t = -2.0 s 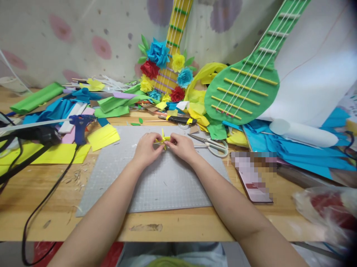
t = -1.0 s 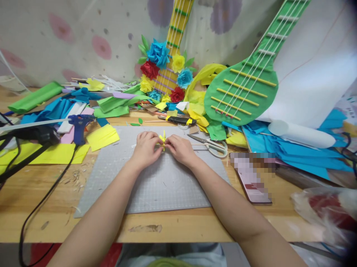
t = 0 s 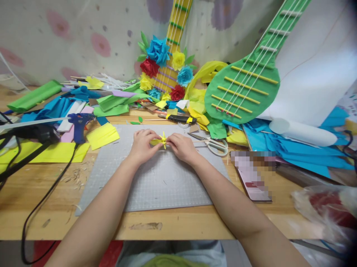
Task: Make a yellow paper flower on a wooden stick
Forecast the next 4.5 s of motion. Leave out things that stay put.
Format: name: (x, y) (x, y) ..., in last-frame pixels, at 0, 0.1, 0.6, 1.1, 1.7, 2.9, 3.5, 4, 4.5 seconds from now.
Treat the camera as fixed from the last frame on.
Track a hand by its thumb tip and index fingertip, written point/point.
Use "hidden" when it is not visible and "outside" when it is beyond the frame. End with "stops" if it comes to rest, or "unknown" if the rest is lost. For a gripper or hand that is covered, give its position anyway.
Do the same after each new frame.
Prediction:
right hand: (167, 143)/(166, 143) (167, 143)/(166, 143) (167, 145)/(167, 142) (168, 142)/(167, 143) (171, 137)/(169, 138) (169, 137)/(167, 138) (167, 142)/(167, 142) (167, 142)/(167, 141) (169, 140)/(170, 141)

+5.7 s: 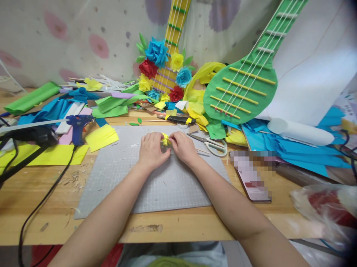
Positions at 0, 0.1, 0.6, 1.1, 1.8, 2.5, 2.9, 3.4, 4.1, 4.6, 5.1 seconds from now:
left hand: (167, 147)/(164, 140) (166, 143)/(163, 140) (163, 140)/(160, 143) (163, 139)/(161, 141) (163, 141)/(162, 143) (163, 141)/(162, 147) (163, 142)/(161, 146) (161, 142)/(161, 141) (162, 144)/(162, 145) (162, 144)/(162, 146) (163, 143)/(161, 143)
right hand: (171, 139)/(169, 140) (170, 139)/(168, 141) (170, 138)/(168, 140) (168, 137)/(167, 139) (168, 138)/(166, 139) (166, 141)/(166, 144) (165, 142)/(166, 145) (167, 143)/(168, 145) stops

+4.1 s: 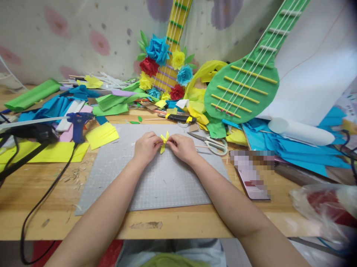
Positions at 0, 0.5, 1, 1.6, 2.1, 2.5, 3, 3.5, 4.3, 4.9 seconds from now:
yellow paper flower: (165, 140) (165, 141) (166, 140) (162, 140) (163, 138) (156, 134) (161, 137) (164, 138) (165, 137) (167, 134)
thin wooden stick: hidden hidden hidden (169, 141) (169, 141) (170, 139) (176, 133) (171, 139) (174, 137) (170, 137)
left hand: (162, 142)/(162, 143) (162, 142)/(162, 144) (163, 141)/(162, 141) (160, 139)/(158, 139) (161, 142)/(157, 142) (154, 139)/(151, 138) (153, 139)/(153, 137) (158, 140)/(159, 137) (173, 146)/(162, 141) (164, 143)/(161, 139)
right hand: (167, 142)/(168, 143) (166, 143)/(169, 144) (168, 143)/(170, 144) (169, 142)/(170, 141) (169, 143)/(171, 142) (173, 141)/(174, 141) (178, 135)/(178, 136) (169, 143)/(170, 142) (170, 142)/(173, 141) (169, 141)/(170, 138)

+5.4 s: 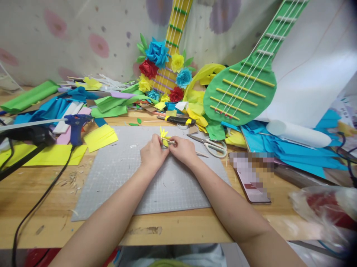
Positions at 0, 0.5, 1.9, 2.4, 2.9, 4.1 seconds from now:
left hand: (169, 146)/(160, 142) (163, 144)/(160, 139) (160, 139)/(155, 133) (161, 140)/(163, 139) (169, 144)/(164, 136) (161, 140)/(161, 139)

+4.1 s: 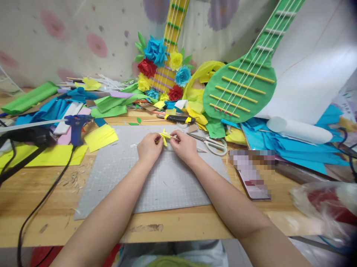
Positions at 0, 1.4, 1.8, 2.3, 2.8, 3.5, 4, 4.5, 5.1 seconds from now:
left hand: (161, 139)/(161, 138) (163, 139)/(162, 140) (160, 146)/(163, 137) (160, 147)/(167, 141) (162, 145)/(165, 141) (158, 144)/(162, 140) (155, 142)/(157, 136) (156, 141)/(160, 134) (158, 140)/(160, 137)
right hand: (173, 139)/(170, 136) (171, 138)/(171, 138) (172, 141)/(172, 140) (173, 142)/(172, 141) (174, 136)/(178, 140) (169, 142)/(165, 141) (167, 140)/(164, 142) (169, 140)/(160, 138) (165, 139)/(162, 138)

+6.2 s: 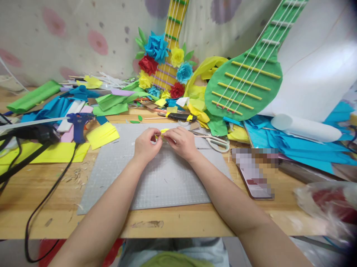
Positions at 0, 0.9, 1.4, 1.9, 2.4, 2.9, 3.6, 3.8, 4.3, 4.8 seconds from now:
yellow paper flower: (162, 133) (163, 132) (164, 131) (164, 132) (163, 133) (164, 132) (164, 134) (165, 136) (166, 140) (167, 139)
left hand: (159, 138)/(160, 134) (160, 135)/(159, 131) (161, 136)/(161, 132) (161, 138)/(163, 132) (159, 138)/(159, 130) (162, 137)/(163, 132) (161, 136)/(164, 134) (161, 134)/(164, 133) (162, 133)/(164, 135) (166, 135)/(165, 131)

